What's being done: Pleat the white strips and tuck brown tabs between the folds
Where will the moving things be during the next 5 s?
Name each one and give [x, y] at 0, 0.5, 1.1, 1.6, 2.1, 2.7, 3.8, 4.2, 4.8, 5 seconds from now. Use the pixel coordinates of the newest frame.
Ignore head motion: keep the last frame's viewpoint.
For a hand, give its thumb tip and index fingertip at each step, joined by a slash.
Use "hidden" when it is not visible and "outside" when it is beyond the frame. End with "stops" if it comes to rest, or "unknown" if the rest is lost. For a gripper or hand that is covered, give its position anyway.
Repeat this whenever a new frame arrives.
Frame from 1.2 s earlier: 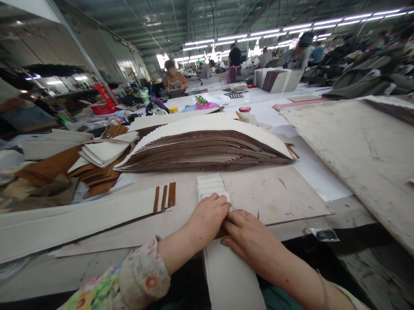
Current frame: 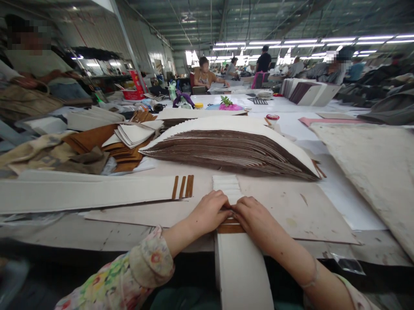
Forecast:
left hand: [231, 213]/[228, 210] [219, 215]/[221, 208] [218, 215]/[220, 214] [217, 197]/[222, 193] [229, 196]/[225, 198] [230, 205]/[240, 200] [233, 207]/[240, 203] [236, 207]/[242, 209] [239, 214]/[241, 214] [238, 212]/[241, 212]
right hand: [235, 212]/[232, 214] [237, 213]/[223, 208] [238, 217]/[225, 215] [236, 217]/[232, 218] [240, 220]/[233, 218] [233, 220]/[232, 222] [233, 224]/[228, 219] [234, 224]/[230, 223] [243, 224]/[237, 224] [249, 216]/[245, 201]

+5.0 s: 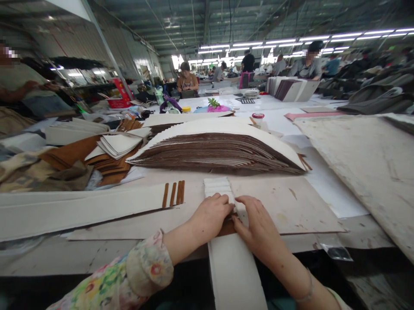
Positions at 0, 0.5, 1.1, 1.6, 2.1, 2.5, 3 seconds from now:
bundle of white strips with brown folded ends: [232, 261] [228, 263] [226, 263] stops
left hand: [229, 215]/[232, 215] [215, 215]/[216, 209] [213, 216]/[215, 214] [208, 218]/[210, 214] [207, 225]/[208, 210] [215, 237]/[207, 207] [214, 239]/[207, 216]
right hand: [239, 217]/[234, 203] [234, 217]/[221, 201] [222, 219]/[221, 219] [221, 217]/[211, 214] [223, 219]/[212, 219] [227, 194]/[234, 209] [231, 204]/[233, 212]

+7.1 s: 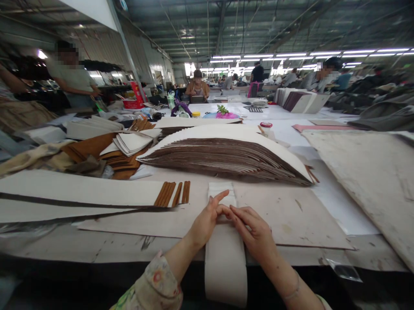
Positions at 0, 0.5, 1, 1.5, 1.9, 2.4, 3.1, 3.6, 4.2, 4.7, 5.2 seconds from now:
bundle of white strips with staggered ends: [225, 250] [225, 250] [225, 250] [225, 250] [225, 247] [236, 255] [235, 257] [235, 257] [236, 257] [238, 259] [239, 258]
left hand: [213, 196]/[229, 192] [213, 195]/[226, 190] [226, 207]/[233, 203] [225, 207]/[231, 202] [209, 221]/[208, 215] [225, 249]/[222, 238] [230, 228]/[226, 215] [232, 222]/[228, 217] [229, 218]/[236, 211] [231, 217]/[237, 218] [234, 220]/[238, 221]
right hand: [235, 220]/[228, 209] [236, 218]/[232, 217] [355, 191]/[325, 184] [239, 232]/[247, 241] [236, 229]/[246, 238] [243, 237]/[254, 245] [243, 236]/[252, 245] [242, 235]/[250, 243] [239, 222]/[247, 236] stops

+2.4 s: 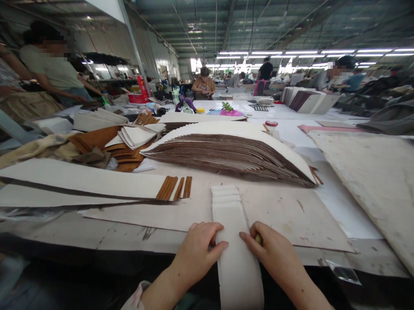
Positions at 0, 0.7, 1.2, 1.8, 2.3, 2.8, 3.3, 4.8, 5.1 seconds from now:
left hand: [224, 244]/[222, 233] [230, 224]/[227, 211] [232, 218]/[228, 213] [229, 214]/[236, 208] [231, 214]/[238, 215] [234, 216]/[238, 217] [230, 216]/[235, 215] [218, 223]/[216, 216] [213, 224]/[216, 219]
right hand: [243, 233]/[253, 242] [243, 233]/[252, 242] [242, 231]/[249, 239] [240, 219]/[246, 232] [239, 220]/[246, 232] [240, 221]/[246, 233] [240, 217]/[234, 197] [228, 223]/[216, 217] [225, 223]/[217, 220]

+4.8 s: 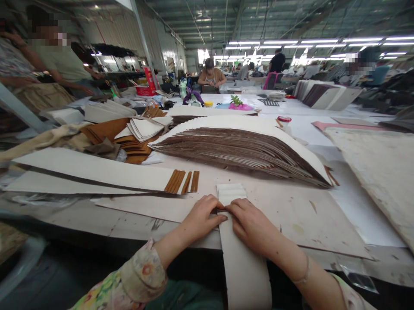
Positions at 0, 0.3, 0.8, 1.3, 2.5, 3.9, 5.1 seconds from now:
left hand: [225, 218]/[224, 212] [221, 219]/[224, 214] [237, 204]/[244, 199] [224, 196]/[225, 200] [235, 202]/[242, 201] [238, 205]/[245, 201] [241, 208]/[243, 210]
right hand: [237, 219]/[224, 212] [234, 219]/[225, 215] [232, 222]/[224, 215] [237, 222]/[227, 213] [239, 224]/[228, 214] [249, 216]/[251, 215] [250, 213]/[247, 196]

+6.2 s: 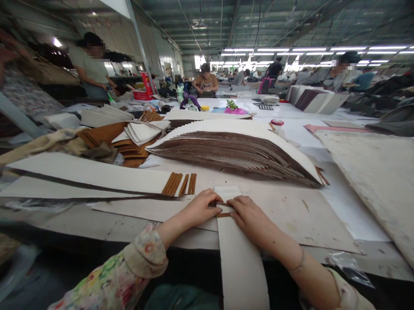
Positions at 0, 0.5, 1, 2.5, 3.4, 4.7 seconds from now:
left hand: [219, 210]/[222, 205] [218, 212]/[222, 209] [219, 193]/[221, 194] [240, 198]/[241, 203] [232, 205]/[234, 204] [215, 200]/[224, 200]
right hand: [233, 211]/[226, 205] [228, 214]/[221, 211] [228, 217]/[221, 208] [233, 216]/[229, 213] stops

